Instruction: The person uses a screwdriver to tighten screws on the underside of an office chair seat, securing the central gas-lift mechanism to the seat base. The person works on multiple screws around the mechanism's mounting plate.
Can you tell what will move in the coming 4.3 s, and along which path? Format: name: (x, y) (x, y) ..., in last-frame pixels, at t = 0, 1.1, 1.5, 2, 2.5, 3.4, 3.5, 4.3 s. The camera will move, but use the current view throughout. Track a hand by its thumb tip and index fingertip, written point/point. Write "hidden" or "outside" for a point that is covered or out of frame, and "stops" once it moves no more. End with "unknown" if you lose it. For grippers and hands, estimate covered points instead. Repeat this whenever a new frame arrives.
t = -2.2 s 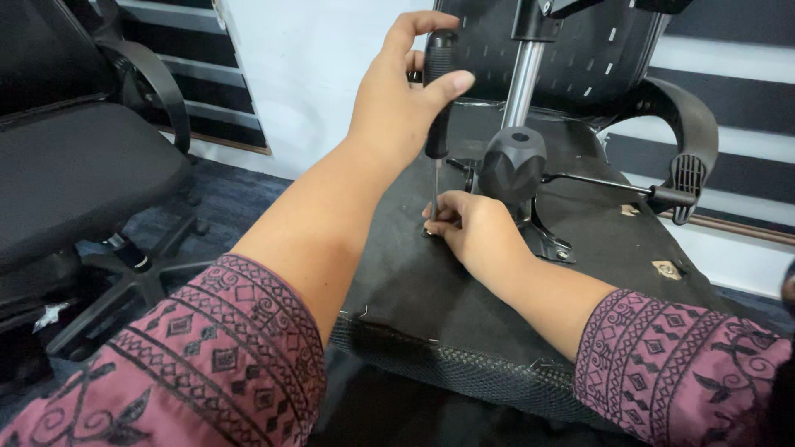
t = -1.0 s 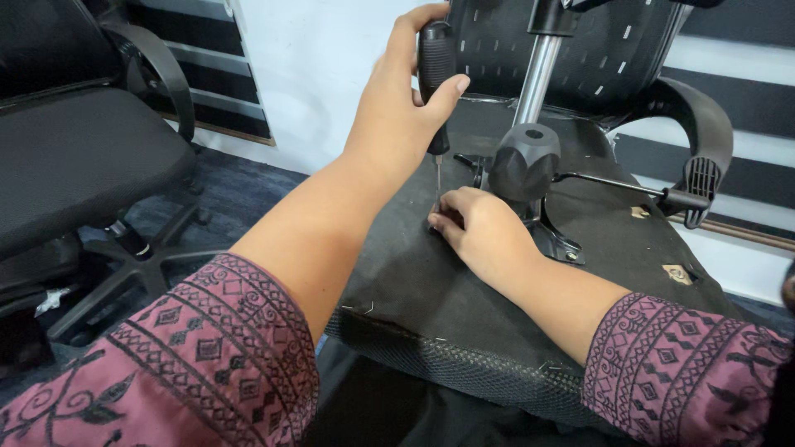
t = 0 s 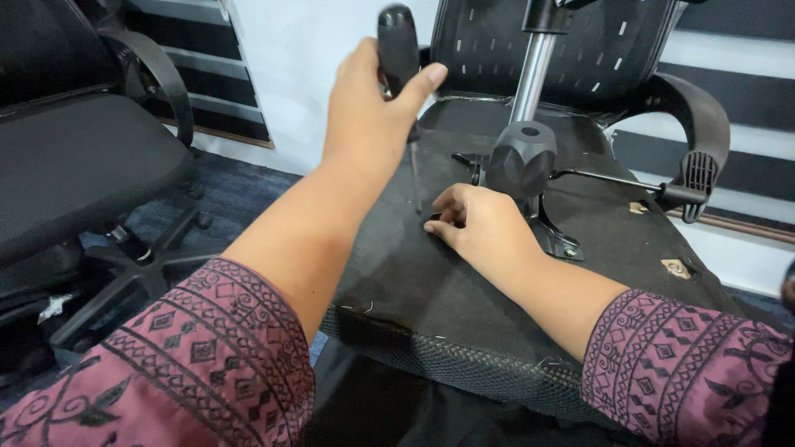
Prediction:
black-handled screwdriver: (405, 107) (402, 109) (401, 110) (399, 111) (396, 112) (388, 112) (385, 111) (378, 117)
left hand: (440, 71)/(394, 75) (438, 86)/(388, 77) (434, 90)/(389, 81) (429, 96)/(393, 94) (416, 99)/(379, 68) (411, 103)/(376, 66) (407, 104)/(370, 66) (394, 123)/(367, 89)
right hand: (434, 229)/(442, 209) (448, 226)/(434, 208) (436, 226)/(433, 213) (431, 227)/(436, 218) (427, 233)/(432, 224) (426, 225)/(421, 221) (422, 227)/(415, 222) (418, 165)/(430, 153)

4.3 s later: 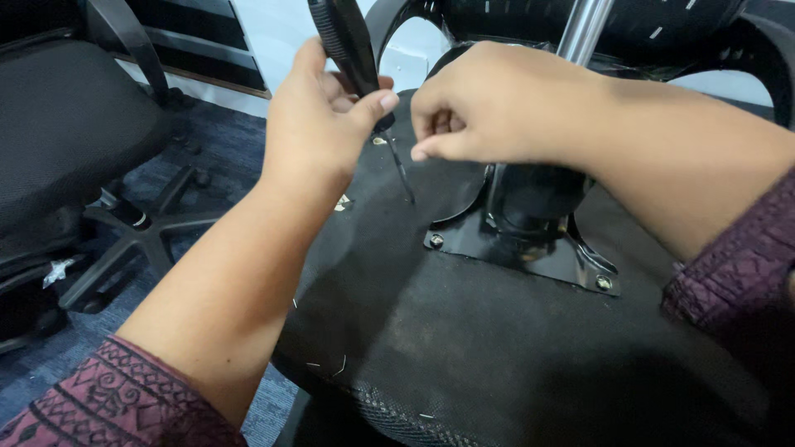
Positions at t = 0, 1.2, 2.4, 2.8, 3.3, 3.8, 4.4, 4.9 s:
black-handled screwdriver: (369, 89) (442, 91) (425, 91) (428, 95) (432, 96) (439, 95) (446, 98) (458, 103)
left hand: (391, 97)/(354, 50) (435, 149)/(419, 129) (444, 116)/(421, 79) (439, 116)/(425, 78) (437, 114)/(424, 56) (442, 120)/(429, 70) (457, 232)/(452, 218) (442, 230)/(453, 211)
right hand: (420, 155)/(436, 138) (444, 23)/(427, 6) (430, 70)/(423, 17) (429, 67)/(422, 29) (438, 64)/(431, 25) (449, 61)/(429, 43) (462, 59)/(425, 30) (434, 64)/(435, 57)

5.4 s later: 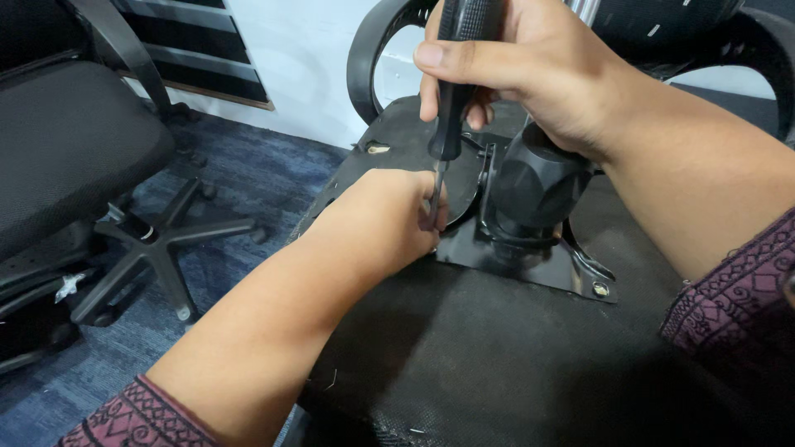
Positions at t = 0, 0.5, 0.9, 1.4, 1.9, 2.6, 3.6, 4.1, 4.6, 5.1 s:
black-handled screwdriver: (452, 109) (454, 108) (433, 107) (433, 109) (436, 110) (444, 110) (438, 105) stops
right hand: (427, 55)/(431, 70) (430, 52)/(431, 59) (436, 84)/(407, 38) (439, 82)/(407, 41) (436, 79)/(406, 41) (425, 81)/(435, 53) (455, 61)/(433, 43) (450, 62)/(421, 29) (457, 55)/(430, 13) (452, 60)/(426, 28)

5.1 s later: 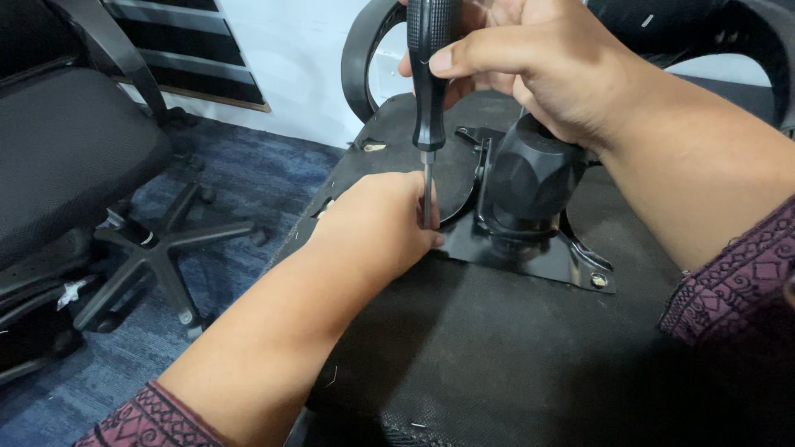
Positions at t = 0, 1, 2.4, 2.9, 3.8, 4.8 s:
black-handled screwdriver: (430, 104) (421, 98) (414, 102) (387, 110) (392, 106) (395, 101)
left hand: (437, 245)/(426, 232) (434, 97)/(403, 89) (429, 121)/(406, 102) (419, 145)/(396, 122) (402, 125)/(400, 102) (409, 121)/(391, 105)
right hand: (444, 59)/(418, 26) (431, 40)/(408, 30) (405, 86)/(391, 54) (395, 90)/(368, 67) (394, 90)/(377, 81) (391, 110)/(384, 84)

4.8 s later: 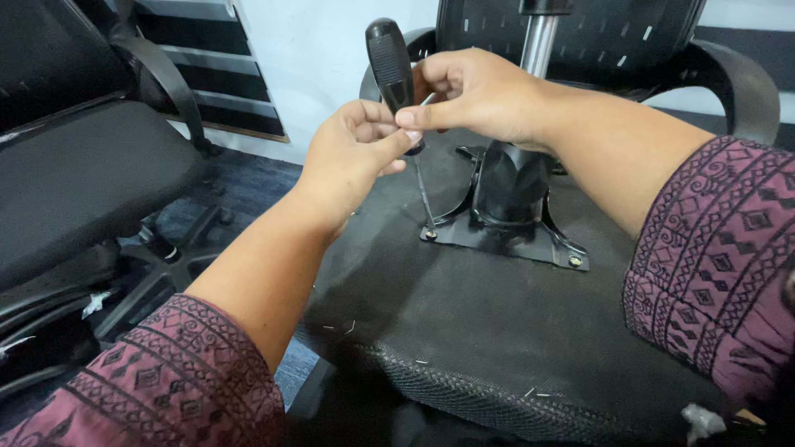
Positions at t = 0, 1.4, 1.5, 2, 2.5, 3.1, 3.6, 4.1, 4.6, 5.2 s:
black-handled screwdriver: (405, 119) (413, 137) (419, 138) (432, 107) (436, 112) (435, 116) (437, 119) (431, 119) stops
left hand: (415, 134)/(401, 123) (418, 144)/(395, 100) (419, 154)/(397, 98) (413, 238)/(418, 224) (413, 227)/(429, 215) (404, 234)/(429, 218) (403, 236)/(431, 219) (430, 193)/(419, 173) (436, 147)/(410, 94) (431, 141)/(408, 89)
right hand: (402, 124)/(396, 107) (418, 146)/(409, 131) (424, 149)/(410, 128) (429, 111)/(421, 86) (441, 102)/(420, 68) (433, 106)/(423, 73) (436, 107)/(429, 74) (431, 116)/(422, 80) (418, 125)/(416, 93) (415, 123)/(412, 97)

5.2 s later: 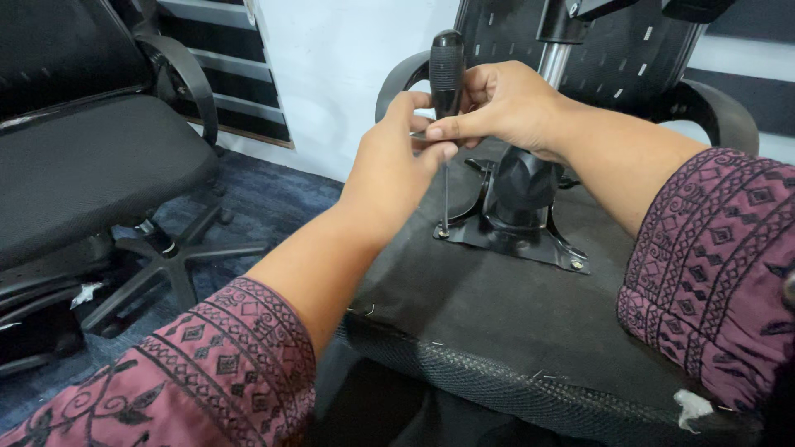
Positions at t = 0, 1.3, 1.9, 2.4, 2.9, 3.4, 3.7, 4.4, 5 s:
left hand: (450, 148)/(432, 102) (439, 122)/(427, 108) (444, 124)/(428, 110) (451, 121)/(432, 106) (434, 113)/(434, 104) (440, 147)/(432, 97) (443, 147)/(433, 97) (455, 155)/(423, 110) (455, 147)/(433, 127)
right hand: (437, 131)/(434, 109) (443, 143)/(441, 120) (442, 148)/(439, 116) (445, 148)/(437, 113) (440, 139)/(436, 112) (440, 131)/(436, 111) (438, 134)/(434, 109) (440, 133)/(445, 101) (437, 116)/(438, 106)

